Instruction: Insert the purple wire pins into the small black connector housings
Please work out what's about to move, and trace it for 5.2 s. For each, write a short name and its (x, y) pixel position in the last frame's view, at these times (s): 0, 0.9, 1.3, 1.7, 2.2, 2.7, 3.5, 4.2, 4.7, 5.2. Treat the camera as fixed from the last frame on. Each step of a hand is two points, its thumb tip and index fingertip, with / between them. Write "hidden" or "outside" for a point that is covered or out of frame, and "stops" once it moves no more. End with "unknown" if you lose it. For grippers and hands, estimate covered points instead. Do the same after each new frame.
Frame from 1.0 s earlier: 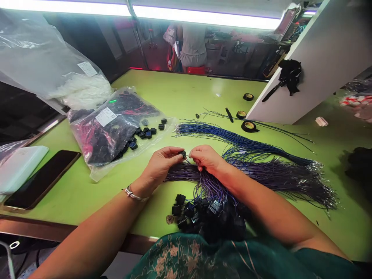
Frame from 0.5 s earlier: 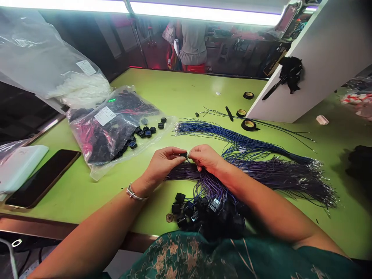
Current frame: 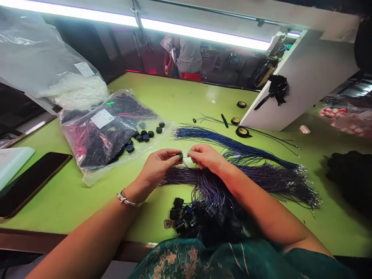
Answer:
left hand: (184, 157)/(182, 152) (186, 165)/(187, 160) (182, 158)/(182, 153) (182, 158)/(183, 152) (187, 161)/(187, 156) (183, 159)/(182, 152) (187, 163)/(186, 157) (185, 161)/(185, 156) (187, 162)/(187, 157) (188, 163)/(188, 158)
right hand: (190, 152)/(190, 155) (172, 148)/(172, 151) (190, 152)/(189, 158) (191, 159)/(190, 164) (192, 161)/(190, 166) (190, 158)/(190, 160) (191, 160)/(191, 162) stops

